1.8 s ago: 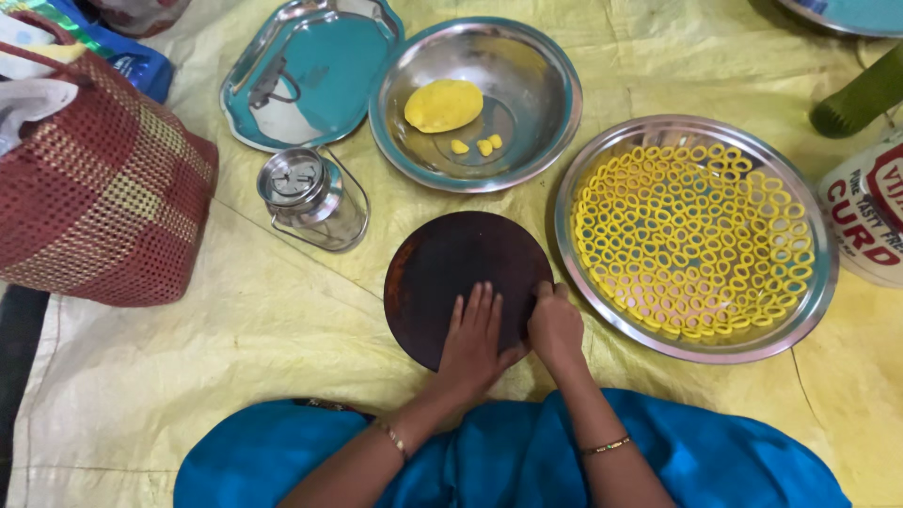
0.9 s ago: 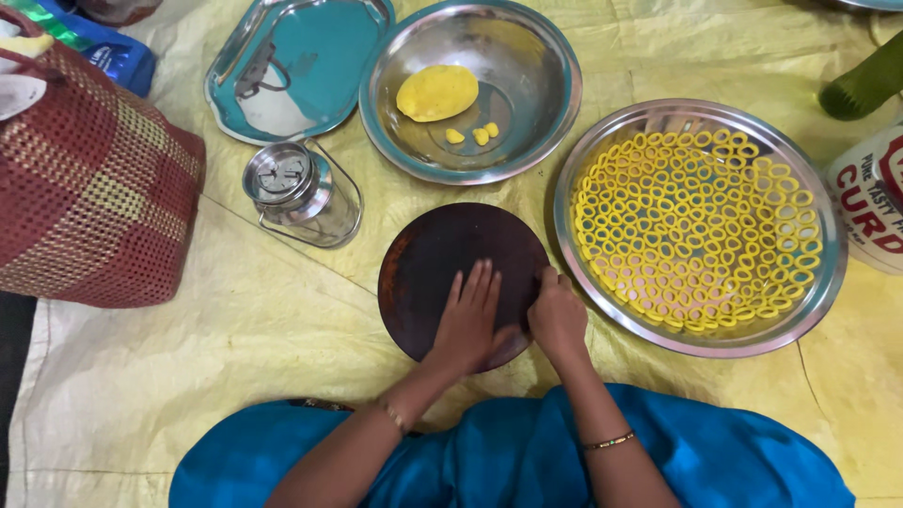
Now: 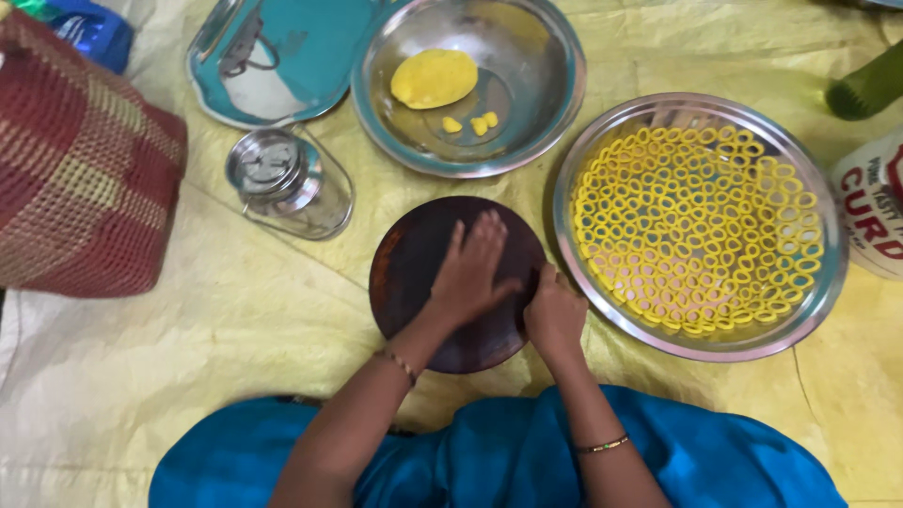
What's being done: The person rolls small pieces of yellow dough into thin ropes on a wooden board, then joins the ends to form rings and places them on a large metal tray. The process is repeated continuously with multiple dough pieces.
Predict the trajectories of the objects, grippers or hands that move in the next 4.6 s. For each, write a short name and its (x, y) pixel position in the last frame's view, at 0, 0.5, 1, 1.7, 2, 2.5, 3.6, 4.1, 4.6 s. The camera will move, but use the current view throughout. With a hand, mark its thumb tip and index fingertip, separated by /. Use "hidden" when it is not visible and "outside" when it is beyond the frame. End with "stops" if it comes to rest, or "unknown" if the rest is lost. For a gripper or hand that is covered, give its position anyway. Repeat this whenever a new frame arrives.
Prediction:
thin yellow dough rope: hidden (441, 331) (440, 282) (445, 310) (464, 275) (450, 337) (444, 337) (424, 327) (423, 310)
left hand: (520, 284)/(500, 225) (516, 367)/(497, 305) (531, 255)/(507, 203) (531, 323)/(509, 266) (537, 243)/(513, 192) (523, 393)/(514, 325) (520, 378)/(519, 324) (509, 324)/(484, 266) (515, 308)/(496, 247)
right hand: (544, 298)/(545, 270) (548, 293)/(544, 268) (540, 270)/(547, 258) (549, 265)/(561, 250) (550, 262)/(560, 248) (558, 265)/(567, 251) (557, 268)/(562, 254) (559, 267)/(563, 255) (555, 266)/(555, 253)

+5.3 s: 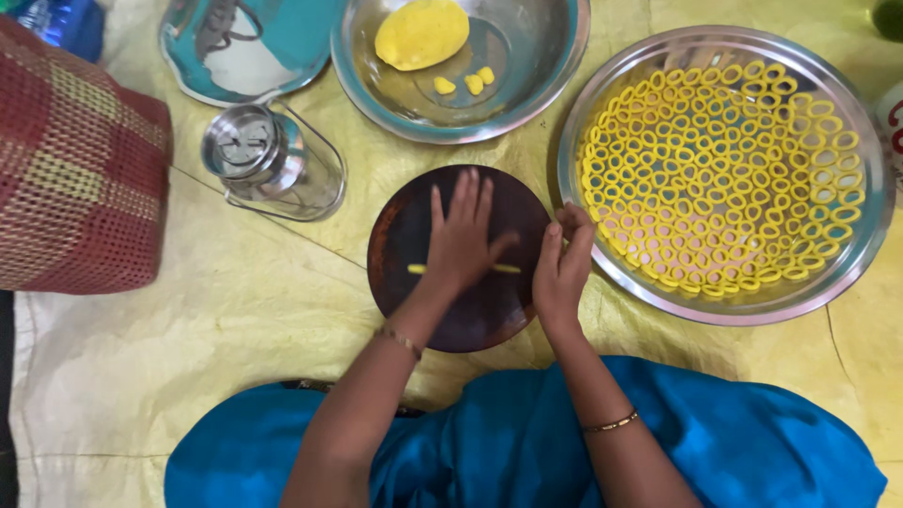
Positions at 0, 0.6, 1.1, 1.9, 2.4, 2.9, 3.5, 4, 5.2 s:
thin yellow dough rope: (464, 268) (459, 309) (462, 276) (453, 304) (459, 243) (456, 305) (452, 249) (458, 301) (460, 304)
left hand: (515, 235)/(484, 178) (497, 334)/(473, 270) (494, 262)/(466, 204) (519, 358)/(497, 277) (534, 202)/(498, 148) (554, 326)/(530, 254) (555, 226)/(531, 166) (513, 359)/(496, 282) (474, 347)/(440, 283)
right hand: (555, 225)/(567, 207) (553, 230)/(565, 210) (550, 231)/(561, 212) (569, 225)/(571, 209) (591, 224)/(592, 203) (597, 225)/(600, 204) (605, 225)/(615, 203) (615, 224)/(629, 201) (595, 222)/(603, 203)

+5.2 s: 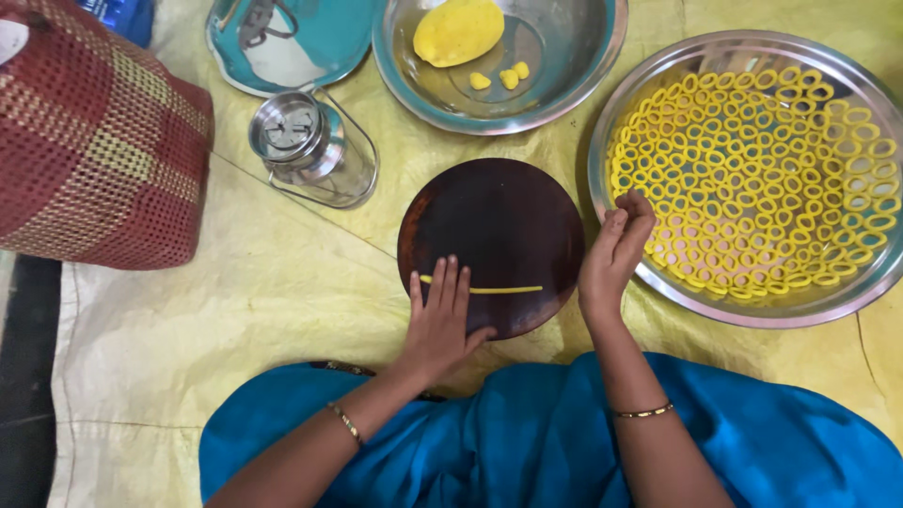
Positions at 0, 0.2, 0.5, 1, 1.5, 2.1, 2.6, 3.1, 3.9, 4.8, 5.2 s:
thin yellow dough rope: (481, 289) (481, 292) (473, 291) (495, 266) (502, 283) (486, 230) (510, 305) (476, 248) (488, 277) (481, 291) (470, 272)
left hand: (494, 332)/(462, 268) (488, 327)/(471, 274) (521, 308)/(519, 282) (543, 254)/(527, 232) (533, 335)/(501, 275) (492, 219)/(458, 167) (528, 371)/(493, 304) (468, 209)/(430, 158) (502, 305)/(464, 253) (489, 361)/(488, 292) (525, 268)/(485, 213)
right hand: (621, 210)/(629, 193) (622, 210)/(632, 191) (619, 211)/(632, 192) (615, 209)/(600, 199) (607, 211)/(594, 202) (604, 210)/(591, 200) (606, 214)/(597, 202) (602, 215)/(596, 202) (599, 218)/(593, 206) (603, 216)/(597, 204) (616, 215)/(605, 205)

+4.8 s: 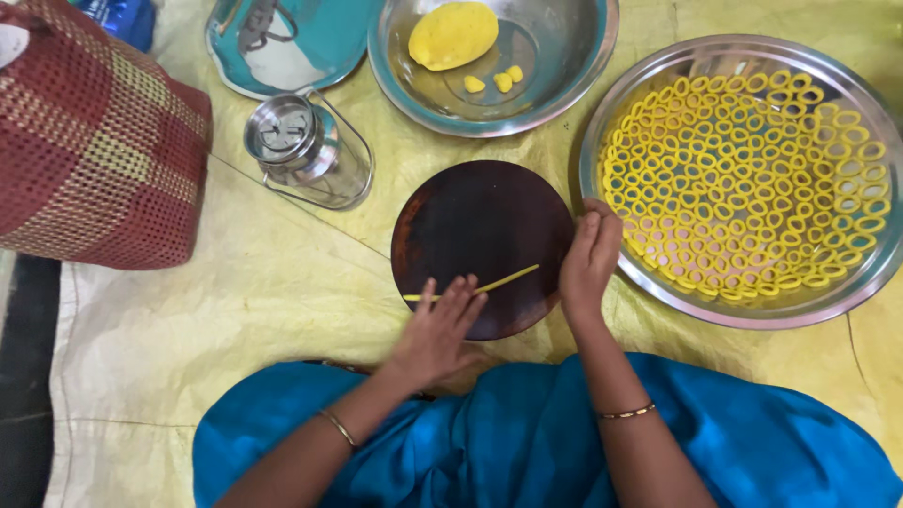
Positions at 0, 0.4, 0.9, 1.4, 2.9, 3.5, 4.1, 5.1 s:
thin yellow dough rope: (476, 291) (465, 272) (467, 262) (475, 303) (471, 242) (481, 281) (476, 253) (485, 285)
left hand: (484, 360)/(482, 291) (519, 268)/(479, 215) (525, 266)/(506, 203) (566, 329)/(544, 264) (578, 208)/(556, 156) (573, 334)/(569, 265) (540, 235)/(505, 183) (519, 298)/(487, 241)
right hand: (593, 216)/(587, 204) (605, 214)/(595, 205) (602, 212)/(592, 203) (614, 215)/(602, 205) (631, 219)/(650, 200) (631, 218)/(657, 199) (623, 218)/(643, 198) (601, 225)/(617, 205)

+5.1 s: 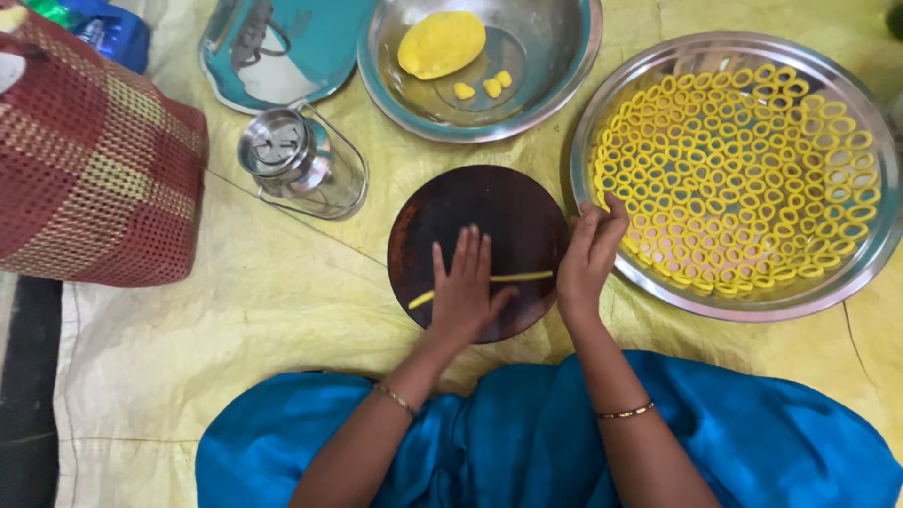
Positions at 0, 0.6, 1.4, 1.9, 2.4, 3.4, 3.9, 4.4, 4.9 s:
thin yellow dough rope: (481, 279) (475, 251) (485, 283) (475, 244) (486, 285) (487, 281) (483, 285) (474, 281) (463, 242)
left hand: (516, 291)/(482, 236) (511, 241)/(487, 186) (580, 286)/(554, 224) (576, 217)/(544, 164) (592, 295)/(568, 236) (593, 308)/(584, 235) (516, 293)/(504, 258) (564, 291)/(533, 233) (551, 205)/(515, 150)
right hand: (593, 215)/(609, 195) (582, 212)/(593, 194) (644, 205)/(654, 184) (631, 202)/(642, 180) (641, 203)/(651, 182) (646, 199)/(655, 178) (600, 209)/(597, 202) (586, 215)/(590, 204) (584, 201)/(580, 192)

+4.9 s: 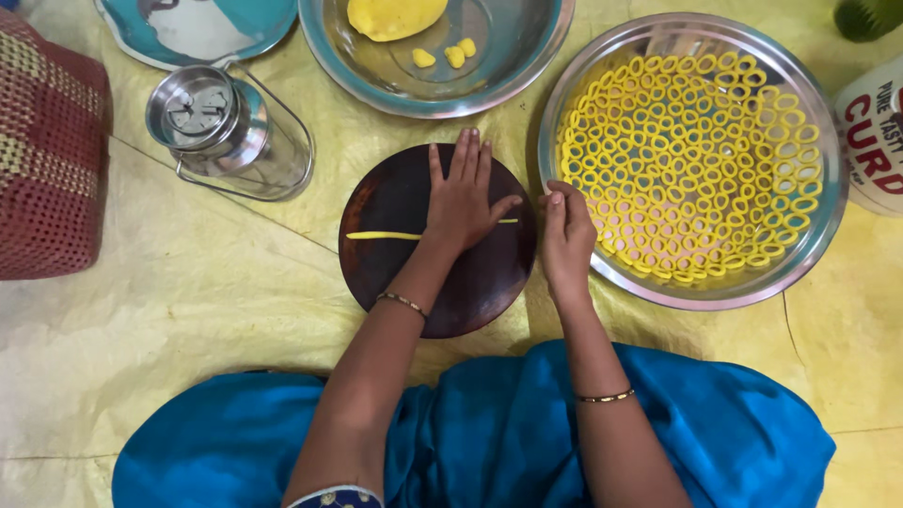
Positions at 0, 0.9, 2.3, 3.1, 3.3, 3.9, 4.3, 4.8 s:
thin yellow dough rope: (427, 236) (445, 280) (434, 268) (429, 271) (431, 272) (425, 262) (422, 272) (427, 269)
left hand: (520, 198)/(484, 139) (518, 317)/(480, 261) (456, 277)/(444, 243) (458, 270)/(458, 252) (462, 274)/(459, 260) (451, 248)/(453, 253) (462, 252)/(465, 250) (460, 263)/(455, 256)
right hand: (558, 196)/(552, 187) (572, 206)/(561, 197) (516, 252)/(514, 231) (507, 261)/(506, 247) (506, 257)/(504, 244) (496, 256)/(496, 237) (475, 266)/(475, 239) (481, 243)/(481, 228)

